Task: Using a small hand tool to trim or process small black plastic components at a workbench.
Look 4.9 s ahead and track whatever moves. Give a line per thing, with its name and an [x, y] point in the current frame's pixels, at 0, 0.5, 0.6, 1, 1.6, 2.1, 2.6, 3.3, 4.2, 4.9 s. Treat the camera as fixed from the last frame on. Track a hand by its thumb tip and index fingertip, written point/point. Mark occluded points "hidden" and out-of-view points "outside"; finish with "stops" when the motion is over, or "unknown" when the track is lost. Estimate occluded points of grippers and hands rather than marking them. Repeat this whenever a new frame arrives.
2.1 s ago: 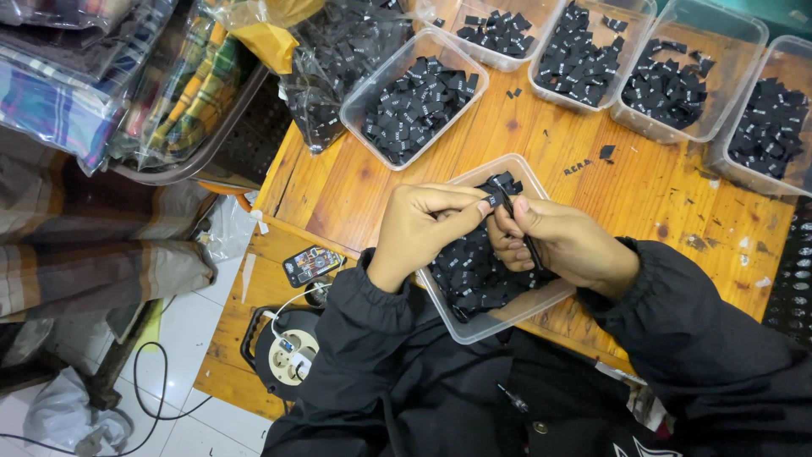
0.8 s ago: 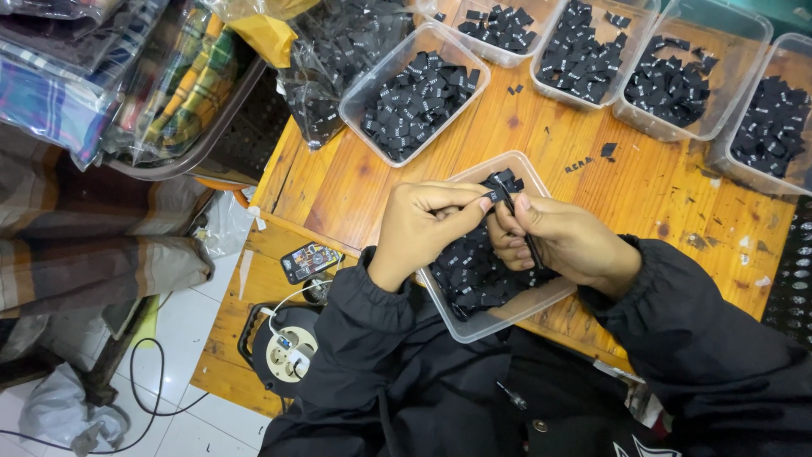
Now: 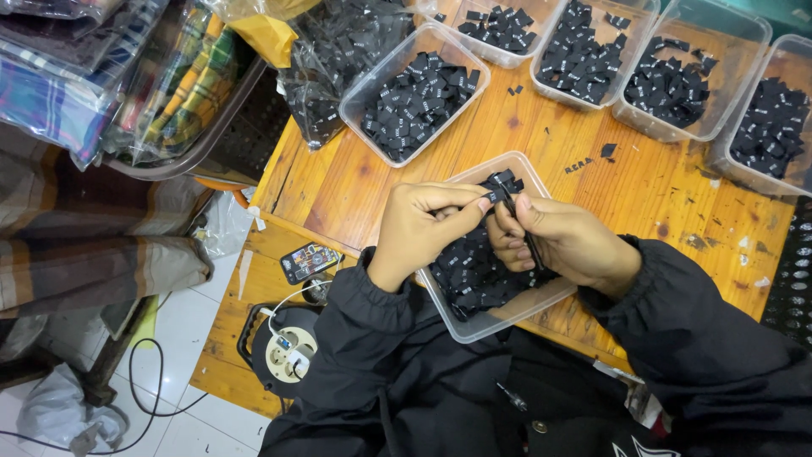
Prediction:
black thread snips: [518, 218] [517, 218] [516, 218] [517, 219] [541, 194] [538, 196] [529, 202] [669, 151] outside [509, 193]
small black label tag: [495, 196] [495, 197] [495, 197] [493, 197] [495, 201] [495, 206] [492, 211] [598, 142] hidden hidden
left hand: [484, 207]/[491, 202] [484, 208]/[491, 202] [484, 208]/[491, 202] [484, 209]/[490, 204] [482, 209]/[488, 206] [484, 205]/[486, 201] [482, 196]/[489, 198] [490, 209]/[494, 198] [461, 195]/[455, 197] [463, 217]/[461, 227]
right hand: [517, 193]/[515, 236] [516, 195]/[517, 237] [516, 196]/[517, 237] [516, 197]/[517, 238] [522, 187]/[506, 203] [504, 213]/[500, 207] [501, 219]/[496, 216] [598, 163]/[612, 165] outside/[532, 9] [481, 196]/[469, 194]

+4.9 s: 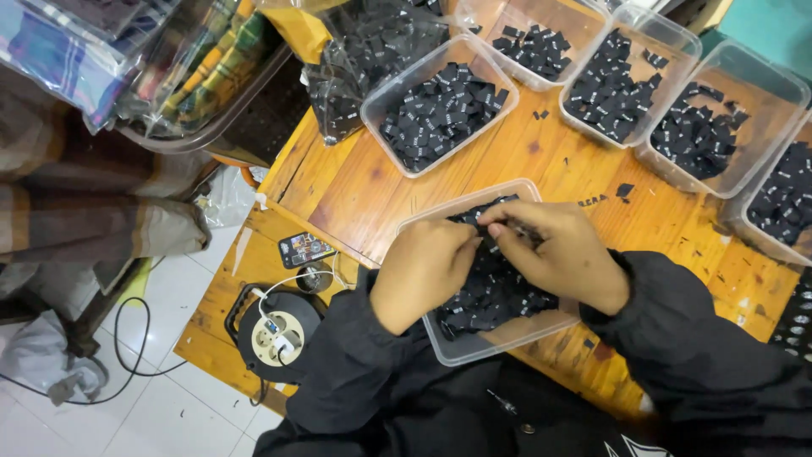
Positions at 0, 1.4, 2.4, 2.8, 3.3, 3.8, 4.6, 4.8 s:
black thread snips: [523, 230] [549, 213] [514, 239] stops
small black label tag: hidden [477, 213] [496, 214] stops
left hand: [471, 242]/[467, 251] [472, 217]/[477, 208] [498, 218]/[497, 206] [491, 220]/[488, 208] stops
right hand: [493, 228]/[482, 224] [554, 193]/[510, 195] [515, 212]/[491, 251] [513, 211]/[502, 252] [512, 210]/[507, 250] stops

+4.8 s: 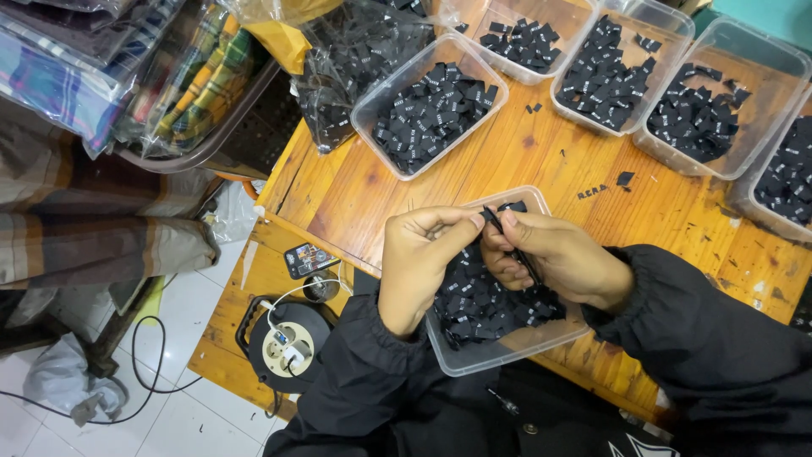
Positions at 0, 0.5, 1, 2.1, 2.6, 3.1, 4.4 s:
black thread snips: [509, 240] [508, 240] [548, 205] [530, 214] [530, 211] [536, 209] [525, 216]
left hand: [482, 220]/[481, 209] [481, 221]/[480, 211] [480, 216]/[480, 209] [478, 221]/[472, 209] [483, 223]/[478, 215] [503, 241]/[490, 223] [481, 227]/[474, 219]
right hand: [502, 208]/[505, 250] [500, 210]/[507, 251] [526, 196]/[507, 203] [492, 228]/[491, 222] [507, 216]/[496, 221] [500, 215]/[495, 213] [501, 213]/[493, 227]

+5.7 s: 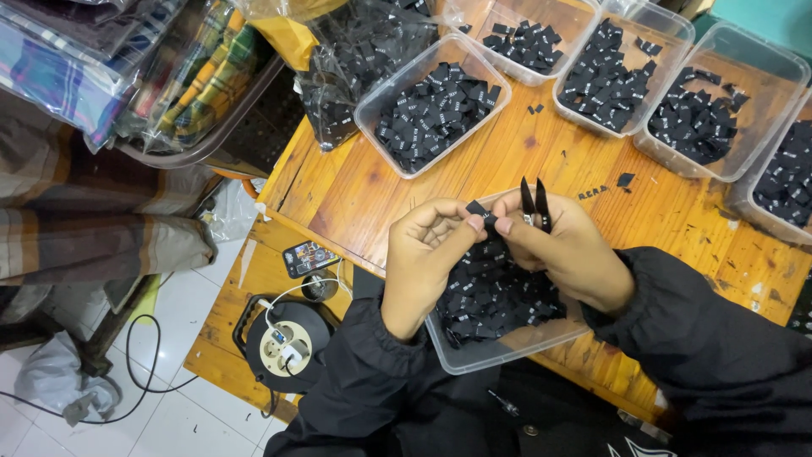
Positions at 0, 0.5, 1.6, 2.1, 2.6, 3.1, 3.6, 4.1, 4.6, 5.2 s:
black thread snips: [537, 215] [535, 214] [541, 209] [507, 226] [515, 226] stops
right hand: [496, 223]/[491, 221] [496, 218]/[493, 219] [510, 215]/[503, 211] [509, 209]/[479, 234] [512, 198]/[500, 237] [514, 195]/[506, 237] stops

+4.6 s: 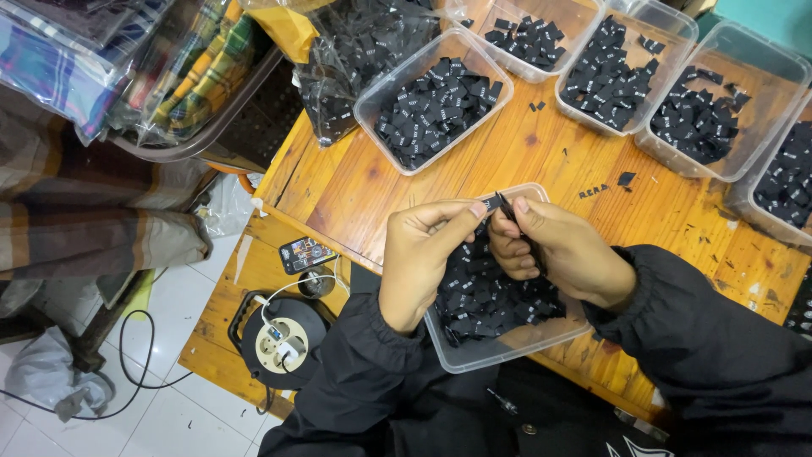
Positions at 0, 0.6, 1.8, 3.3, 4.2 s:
black thread snips: [516, 225] [516, 226] [599, 159] [640, 190] [545, 221]
small black label tag: [491, 203] [491, 205] [540, 179] hidden hidden
left hand: [483, 208]/[484, 202] [483, 209]/[483, 204] [478, 271]/[475, 252] [496, 241]/[493, 254] [480, 234]/[491, 242]
right hand: [515, 193]/[511, 237] [512, 194]/[511, 238] [561, 163]/[561, 170] [589, 208]/[574, 205] [510, 239]/[499, 239]

